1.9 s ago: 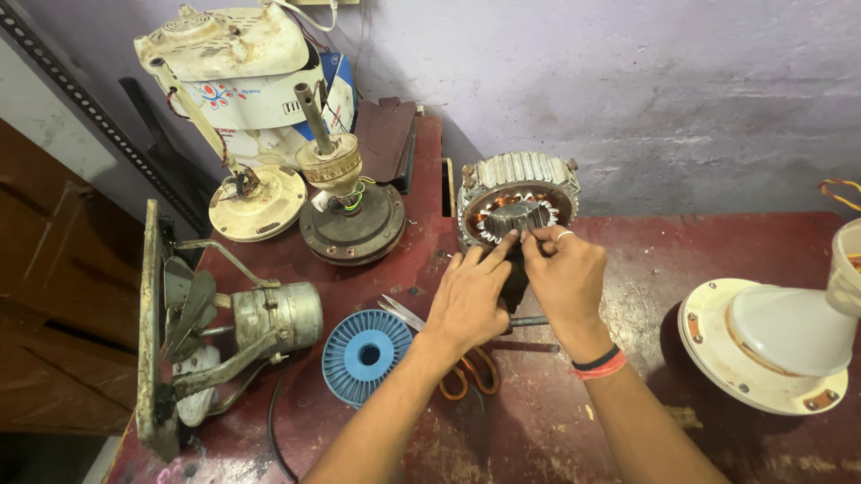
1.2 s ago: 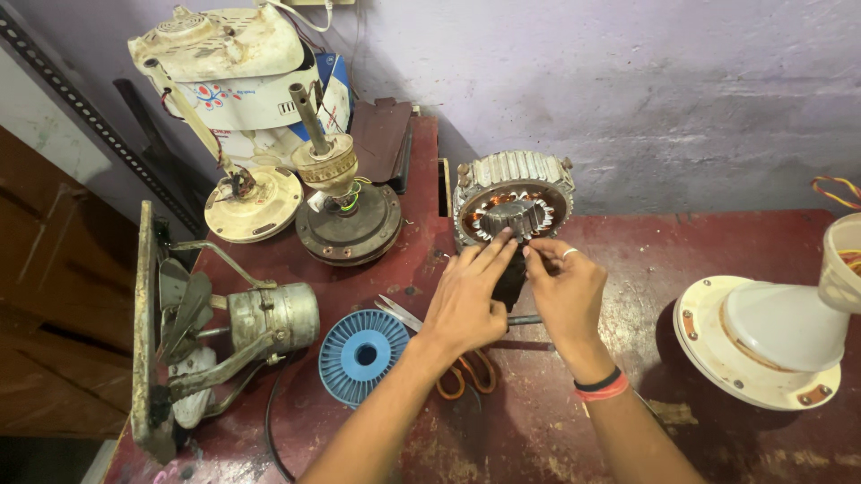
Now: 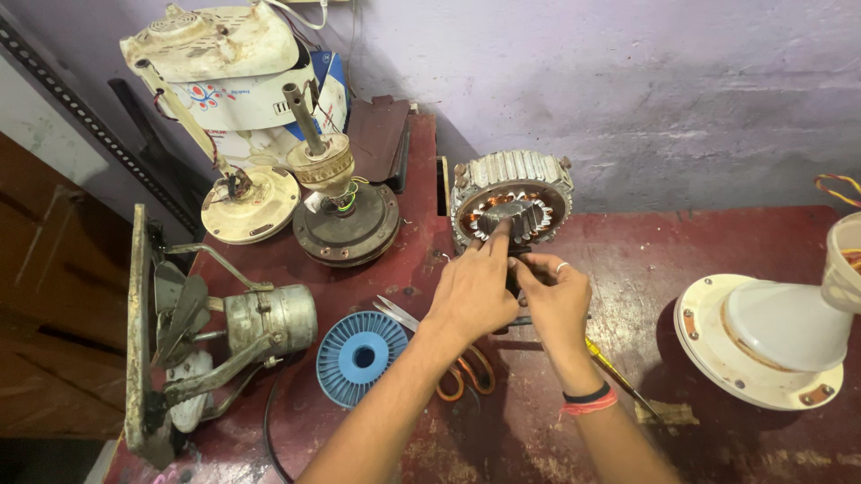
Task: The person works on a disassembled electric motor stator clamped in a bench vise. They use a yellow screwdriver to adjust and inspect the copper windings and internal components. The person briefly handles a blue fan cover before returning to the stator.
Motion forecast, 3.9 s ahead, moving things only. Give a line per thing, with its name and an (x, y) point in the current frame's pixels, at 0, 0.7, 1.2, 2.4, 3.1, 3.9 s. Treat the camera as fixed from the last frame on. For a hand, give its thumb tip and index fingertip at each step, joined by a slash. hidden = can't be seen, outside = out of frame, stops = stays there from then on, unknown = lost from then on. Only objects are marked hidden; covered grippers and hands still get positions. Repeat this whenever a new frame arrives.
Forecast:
left hand: (503, 289)/(497, 218) (513, 287)/(504, 211) (521, 259)/(505, 207) (525, 242)/(516, 205) (540, 289)/(525, 276) (529, 258)/(530, 266)
right hand: (516, 263)/(521, 258) (523, 248)/(525, 247) (532, 242)/(531, 246) (542, 265)/(540, 272) (531, 232)/(550, 168) (520, 242)/(519, 199)

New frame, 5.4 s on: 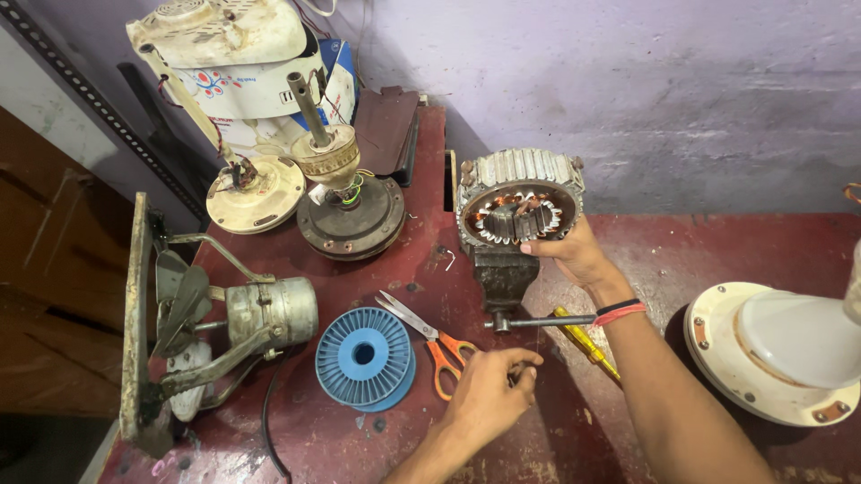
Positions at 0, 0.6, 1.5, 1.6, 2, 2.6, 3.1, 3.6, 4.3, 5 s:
left hand: (530, 374)/(537, 361) (531, 287)/(522, 251) (524, 277)/(524, 248) (524, 278)/(521, 244) (528, 268)/(524, 241) (531, 258)/(528, 244) (527, 278)/(528, 249) (530, 281)/(531, 246) (530, 278)/(525, 229) (528, 262)/(524, 262)
right hand: (523, 250)/(529, 201) (528, 251)/(525, 207) (530, 246)/(532, 206) (531, 246)/(532, 205) (538, 247)/(530, 205) (541, 240)/(531, 205) (537, 244)/(537, 202) (538, 243)/(532, 204) (544, 245)/(535, 202) (597, 369)/(612, 363)

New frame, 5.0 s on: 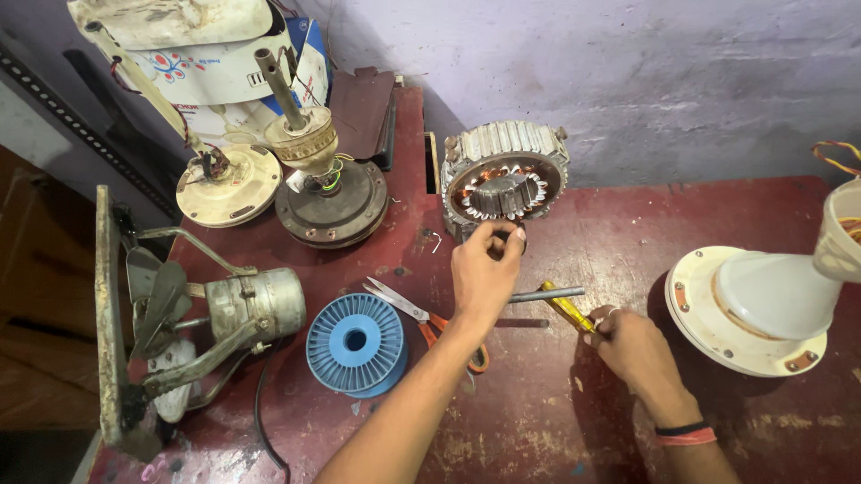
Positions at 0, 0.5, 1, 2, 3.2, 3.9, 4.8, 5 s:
yellow-handled screwdriver: (589, 328) (714, 252) (617, 249) (572, 288) (583, 297) (555, 289) (584, 309) (579, 298)
left hand: (518, 236)/(514, 236) (501, 239)/(501, 228) (504, 245)/(504, 237) (505, 256)/(513, 222) (503, 256)/(512, 226) (505, 255)/(513, 226) (523, 266)/(519, 186) (527, 258)/(516, 177)
right hand: (587, 338)/(601, 331) (641, 261)/(656, 248) (572, 237)/(604, 231) (544, 261)/(564, 259) (555, 267)/(571, 274) (539, 268)/(550, 263) (563, 284)/(585, 289) (557, 276)/(575, 276)

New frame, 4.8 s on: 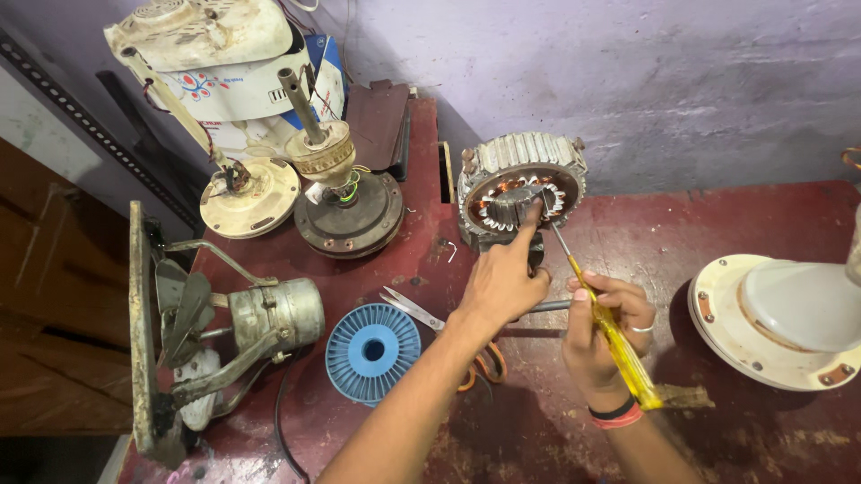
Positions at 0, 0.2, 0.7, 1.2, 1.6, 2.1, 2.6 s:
yellow-handled screwdriver: (603, 316) (598, 305) (602, 293) (608, 294) (656, 287) (604, 351) (604, 351)
left hand: (539, 273)/(534, 194) (543, 265)/(530, 185) (544, 250)/(526, 183) (541, 236)/(522, 183) (536, 243)/(533, 230) (535, 249)/(538, 229) (539, 246)/(542, 222)
right hand: (581, 291)/(603, 295) (573, 282)/(592, 283) (579, 272)/(599, 274) (585, 272)/(605, 274) (634, 277)/(642, 274) (599, 329)/(613, 328) (547, 229)/(557, 155)

